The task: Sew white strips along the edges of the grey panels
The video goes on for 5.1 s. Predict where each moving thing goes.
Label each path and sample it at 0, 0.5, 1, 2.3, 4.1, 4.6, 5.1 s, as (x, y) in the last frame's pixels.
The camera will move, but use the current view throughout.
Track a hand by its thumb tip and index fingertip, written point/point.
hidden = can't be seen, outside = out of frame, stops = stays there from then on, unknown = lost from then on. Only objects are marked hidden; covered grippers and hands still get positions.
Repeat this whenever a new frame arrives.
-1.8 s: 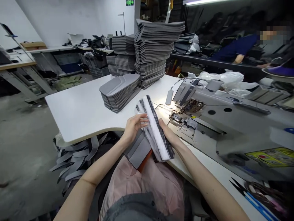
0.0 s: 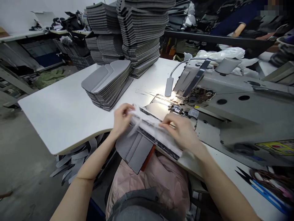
clear plastic bag: (153, 128) (151, 116) (147, 131) (151, 135) (150, 116) stops
bundle of white black-edged strips: (154, 132) (154, 132) (137, 132) (143, 123) hidden (217, 177) (220, 146)
left hand: (130, 113)/(133, 112) (129, 100)/(126, 105) (110, 122)/(112, 112) (127, 128)/(128, 110) outside (226, 148)/(231, 159) unknown
right hand: (162, 124)/(164, 129) (146, 125)/(136, 121) (158, 147)/(146, 138) (149, 131)/(142, 121) unknown

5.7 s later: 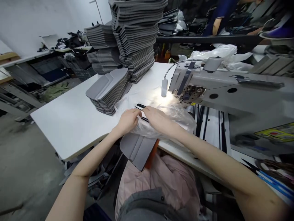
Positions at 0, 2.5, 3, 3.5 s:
clear plastic bag: (154, 115) (179, 160) (184, 158) outside
second bundle of white black-edged strips: (149, 117) (217, 130) (219, 126) (219, 126)
left hand: (135, 120)/(141, 121) (204, 159)/(212, 128) unknown
right hand: (150, 119)/(145, 117) (210, 158)/(224, 139) (207, 182)/(207, 149) outside

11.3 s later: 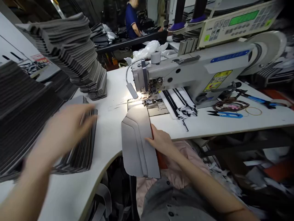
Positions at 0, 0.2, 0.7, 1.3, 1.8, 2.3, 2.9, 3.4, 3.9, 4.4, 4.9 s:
grey panel with orange edge: (139, 142) (141, 144) (139, 139) (139, 136) (137, 127) (139, 146) (140, 144) (139, 140) (140, 136) (140, 138) (140, 136)
single white black-edged strip: hidden hidden hidden hidden (199, 98) (179, 118) (156, 141) (152, 135) (153, 134) (151, 135) (151, 131)
left hand: (112, 121)/(111, 115) (141, 120)/(142, 119) (146, 113)/(148, 113) (144, 114)/(148, 112) (144, 114)/(148, 111) (145, 115)/(148, 112) (147, 114)/(149, 114) (147, 113)/(149, 112) (146, 113)/(150, 112) (146, 113)/(150, 111) (146, 111)/(149, 109)
right hand: (146, 136)/(151, 126) (149, 138)/(152, 126) (186, 99)/(187, 99) (193, 97)/(191, 101) (201, 92)/(200, 95) unknown

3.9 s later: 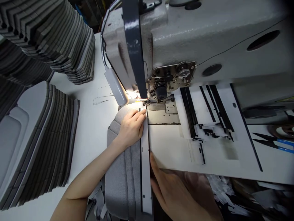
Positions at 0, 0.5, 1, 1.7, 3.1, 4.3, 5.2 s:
grey panel with orange edge: (126, 161) (127, 161) (127, 157) (129, 149) (128, 122) (127, 108) (127, 109)
single white black-edged strip: (146, 158) (144, 157) (144, 150) (146, 144) (144, 122) (144, 112) (144, 110)
left hand: (142, 121)/(148, 119) (142, 120)/(149, 116) (142, 117)/(148, 112) (145, 141)/(151, 130) (142, 123)/(150, 116) (145, 114)/(148, 113) (142, 123)/(148, 123)
right hand: (154, 180)/(149, 152) (152, 183)/(148, 152) (151, 174)/(149, 148) (153, 176)/(147, 151) (145, 152)/(144, 134) (146, 128)/(147, 107) (148, 128)/(150, 134)

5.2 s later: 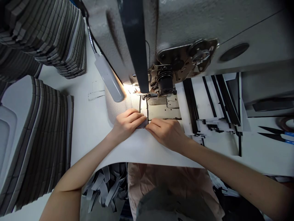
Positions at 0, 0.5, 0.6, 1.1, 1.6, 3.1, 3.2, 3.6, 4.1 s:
grey panel with orange edge: (125, 104) (125, 103) (125, 102) (125, 97) (127, 94) hidden (119, 75) (100, 138) hidden
single white black-edged strip: (144, 106) (143, 106) (143, 105) (144, 103) (144, 101) hidden hidden (112, 131) hidden
left hand: (142, 119)/(148, 119) (137, 118)/(148, 116) (138, 117)/(148, 114) (140, 108)/(147, 106) (140, 107)/(145, 106) unknown
right hand: (149, 125)/(150, 131) (151, 127)/(151, 131) (151, 125)/(151, 129) (154, 118)/(149, 120) (156, 112)/(145, 107) (167, 126)/(164, 119) (166, 128)/(163, 119) (131, 152)/(113, 156) unknown

